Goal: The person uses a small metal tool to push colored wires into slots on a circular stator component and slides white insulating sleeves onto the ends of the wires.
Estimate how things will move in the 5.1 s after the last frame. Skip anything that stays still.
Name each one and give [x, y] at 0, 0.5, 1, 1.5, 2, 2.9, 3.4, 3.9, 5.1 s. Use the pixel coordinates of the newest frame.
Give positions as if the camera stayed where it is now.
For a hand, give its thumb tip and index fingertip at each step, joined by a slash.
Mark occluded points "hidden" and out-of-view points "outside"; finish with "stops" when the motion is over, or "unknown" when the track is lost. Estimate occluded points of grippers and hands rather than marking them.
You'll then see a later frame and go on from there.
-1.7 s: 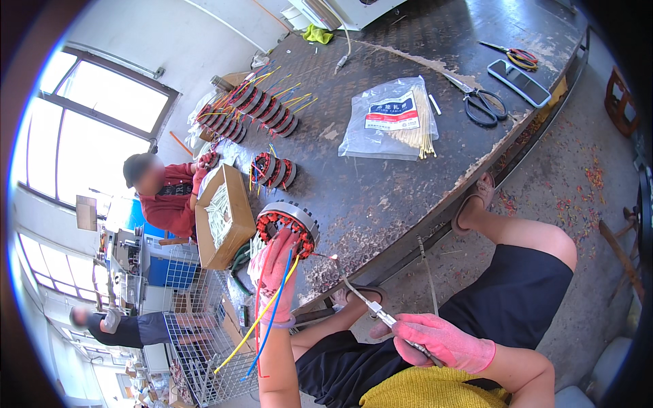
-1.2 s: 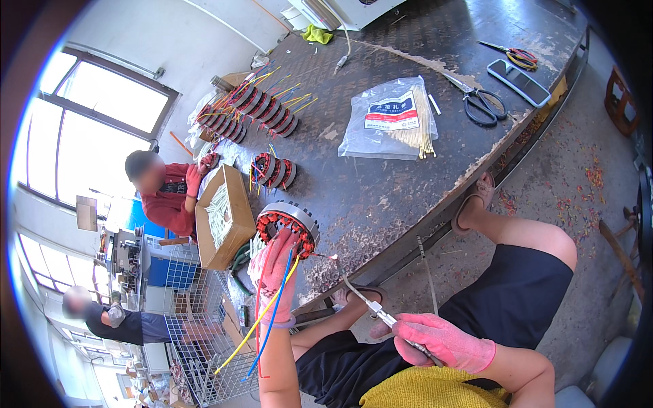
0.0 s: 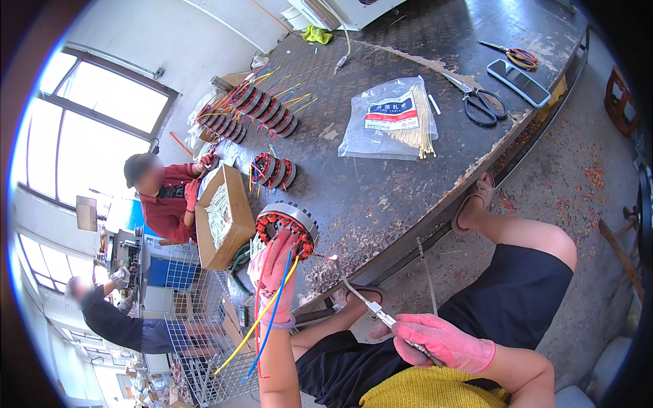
circular stator with red coils and colored wires: [287, 230] [287, 229] [287, 229] [288, 229] [288, 229] [287, 230] [283, 229] [301, 232] [302, 239]
metal gas torch with bent nozzle: [387, 318] [386, 319] [386, 318] [386, 318] [387, 318] [386, 320] [399, 308] [422, 295] [427, 290]
left hand: [293, 253]/[292, 239] [293, 252]/[292, 240] [293, 252]/[292, 240] [293, 255]/[292, 239] [294, 253]/[293, 240] [295, 254]/[292, 239] [296, 260]/[290, 243] [309, 274]/[299, 245] [310, 282]/[299, 257]
right hand: [397, 326]/[373, 335] [398, 326]/[371, 332] [398, 325]/[371, 332] [397, 325]/[373, 334] [398, 325]/[372, 333] [398, 325]/[374, 337] [413, 314]/[388, 324] [433, 301]/[409, 308] [438, 295]/[412, 303]

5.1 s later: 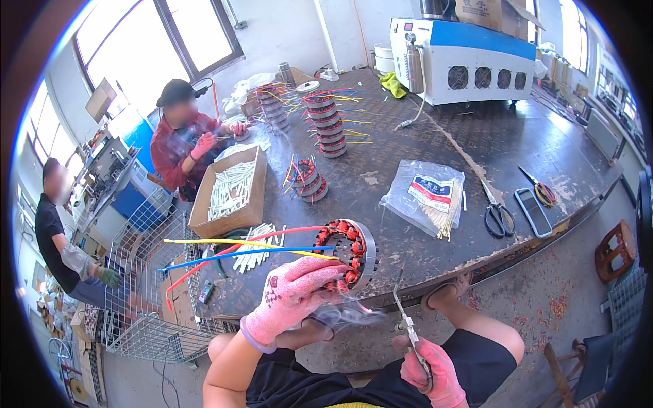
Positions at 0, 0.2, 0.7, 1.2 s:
circular stator with red coils and colored wires: [345, 255] [349, 249] [353, 186] [352, 184]
metal gas torch with bent nozzle: [413, 336] [418, 334] [429, 327] [425, 325]
left hand: [328, 293]/[340, 269] [337, 289]/[343, 263] [354, 203]/[354, 192] [360, 197]/[356, 186]
right hand: [423, 341]/[395, 343] [427, 342]/[399, 342] [437, 331]/[411, 330] [432, 328]/[408, 326]

